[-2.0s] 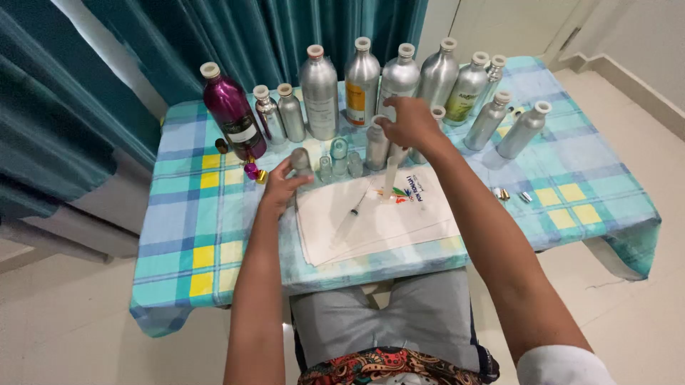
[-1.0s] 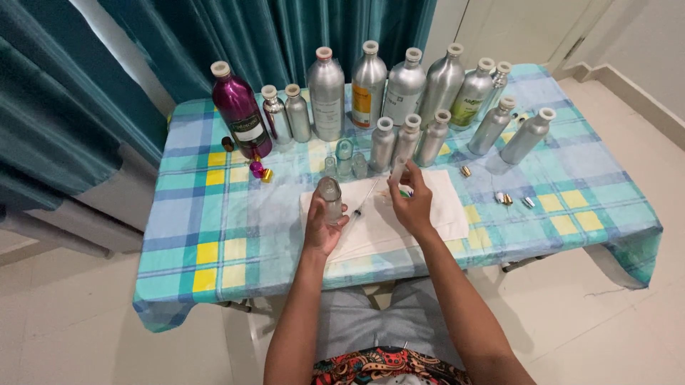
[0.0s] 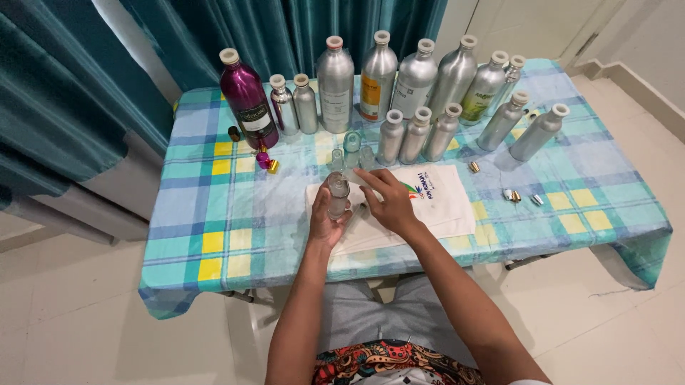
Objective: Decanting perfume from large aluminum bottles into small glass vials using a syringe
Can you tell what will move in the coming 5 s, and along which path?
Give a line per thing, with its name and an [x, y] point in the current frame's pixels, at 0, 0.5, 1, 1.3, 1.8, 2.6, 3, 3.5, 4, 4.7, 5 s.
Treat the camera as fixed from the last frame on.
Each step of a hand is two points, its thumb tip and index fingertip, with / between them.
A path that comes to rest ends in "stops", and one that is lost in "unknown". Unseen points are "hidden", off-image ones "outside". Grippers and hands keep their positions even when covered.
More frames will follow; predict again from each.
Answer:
right hand: [363, 186]/[355, 172] [371, 177]/[356, 170] [375, 176]/[356, 169] [376, 175]/[357, 170] [379, 173]/[358, 169] [379, 173]/[359, 170] [380, 173]/[360, 170] [379, 172]/[360, 170] [380, 171]/[359, 168] [376, 169]/[358, 168] [376, 164]/[356, 169]

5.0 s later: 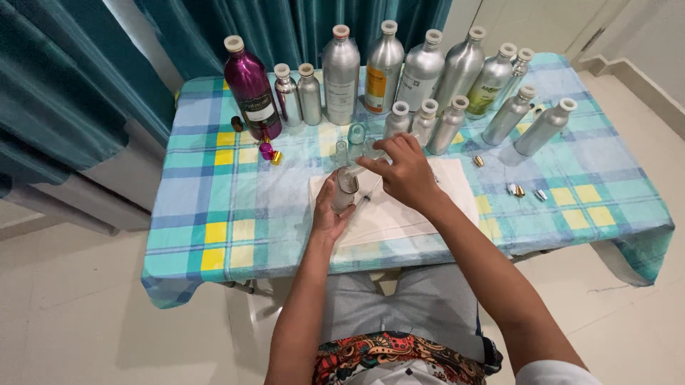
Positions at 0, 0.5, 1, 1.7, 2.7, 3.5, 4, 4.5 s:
clear glass perfume bottle: [345, 189] [332, 184] [325, 182] [319, 148] stops
plastic measuring cylinder: [366, 163] [390, 160] [403, 168] stops
small aluminum bottle: [448, 126] [448, 126] [448, 126] [448, 126] [448, 126] [452, 127] [474, 130] [382, 199]
white plastic bottle stopper: [460, 102] [460, 102] [460, 102] [460, 102] [460, 102] [462, 106] [489, 106] [387, 170]
left hand: [331, 178]/[341, 169] [341, 195]/[331, 176] [331, 184]/[323, 171] [328, 156]/[317, 129] [305, 175]/[304, 167] [326, 193]/[326, 184] [324, 192]/[328, 181] [327, 186]/[349, 174]
right hand: [382, 156]/[361, 161] [389, 162]/[391, 143] [396, 175]/[409, 155] [392, 181]/[398, 167] [410, 186]/[437, 164] [450, 117]/[464, 105] [478, 109]/[493, 112] [374, 184]/[394, 174]

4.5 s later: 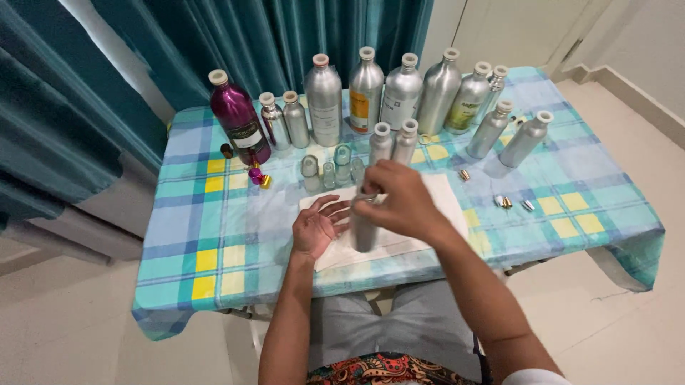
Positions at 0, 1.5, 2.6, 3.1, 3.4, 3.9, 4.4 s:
small aluminum bottle: [364, 221] [326, 212] [328, 210] [330, 211] [329, 214] [318, 212] [312, 209]
white plastic bottle stopper: [367, 192] [329, 202] [332, 200] [335, 201] [334, 202] [368, 203] [365, 229]
left hand: [314, 208]/[336, 196] [312, 194]/[329, 205] [316, 194]/[328, 208] [317, 193]/[328, 208] [318, 197]/[331, 209] [309, 199]/[327, 204] [305, 201]/[324, 199]
right hand: [355, 206]/[374, 196] [320, 208]/[333, 182] [323, 208]/[340, 172] [323, 209]/[337, 178] [327, 211]/[330, 187] [364, 213]/[371, 188] [360, 235]/[370, 239]

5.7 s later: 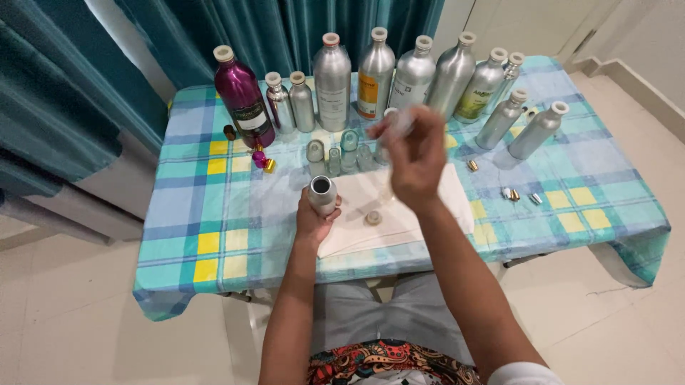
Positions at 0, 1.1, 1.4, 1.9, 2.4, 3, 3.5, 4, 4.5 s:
clear plastic syringe: [397, 128] [338, 149] [338, 150] [344, 147] [350, 146] [381, 133] [461, 66] [426, 72] [428, 68]
right hand: [389, 131]/[402, 120] [343, 140]/[323, 141] [344, 139]/[324, 143] [347, 141]/[328, 152] [359, 131]/[337, 170] [412, 115]/[364, 155] [500, 25]/[438, 103] [439, 35]/[414, 97] [435, 42]/[422, 90]

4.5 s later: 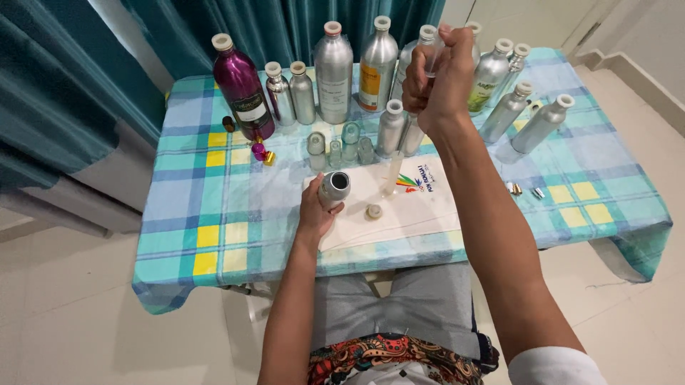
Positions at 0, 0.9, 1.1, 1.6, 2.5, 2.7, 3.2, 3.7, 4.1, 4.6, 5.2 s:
small aluminum bottle: [334, 189] [332, 189] [331, 188] [320, 182] [326, 185] [328, 186] [330, 186] [331, 189] stops
white plastic bottle stopper: [372, 212] [372, 212] [372, 212] [372, 212] [376, 209] [373, 210] [373, 206] [342, 178] stops
clear plastic syringe: [436, 59] [450, 65] [420, 133] [337, 225] [358, 208] stops
left hand: [321, 175]/[323, 185] [321, 175]/[324, 184] [319, 172]/[328, 182] [313, 175]/[331, 182] [315, 171]/[330, 177] [315, 170]/[330, 178] [316, 170]/[330, 180] [322, 173]/[328, 177] [319, 173]/[327, 179] [322, 173]/[329, 176] [324, 172]/[337, 175]
right hand: [442, 32]/[428, 82] [452, 40]/[440, 80] [435, 126]/[420, 152] [325, 241]/[335, 240] [375, 206]/[387, 205] [368, 212]/[380, 196] [363, 201]/[369, 199] [348, 186]/[337, 163] [342, 185]/[326, 170] [341, 185]/[337, 166] [334, 186]/[338, 181]

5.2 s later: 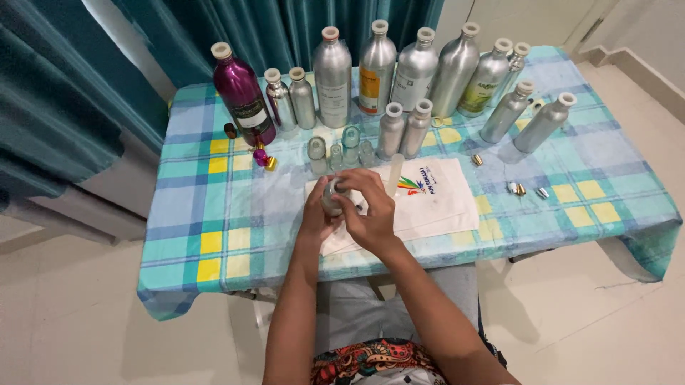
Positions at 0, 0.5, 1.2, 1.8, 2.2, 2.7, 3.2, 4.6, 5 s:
white plastic bottle stopper: [338, 186] [339, 188] [338, 196] [336, 196] [338, 198] [336, 199] [337, 201] [334, 203] [347, 196]
left hand: [325, 178]/[338, 180] [328, 180]/[343, 188] [330, 178]/[343, 190] [329, 178]/[341, 189] [324, 178]/[337, 186] [323, 176]/[335, 188] [323, 178]/[337, 189] [315, 175]/[336, 189] [311, 180]/[331, 179]
right hand: [332, 192]/[337, 187] [328, 199]/[337, 191] [330, 207]/[336, 180] [330, 206]/[340, 184] [327, 212]/[342, 183] [334, 206]/[335, 186] [335, 206]/[331, 187] [321, 213]/[323, 185] [335, 204]/[336, 183]

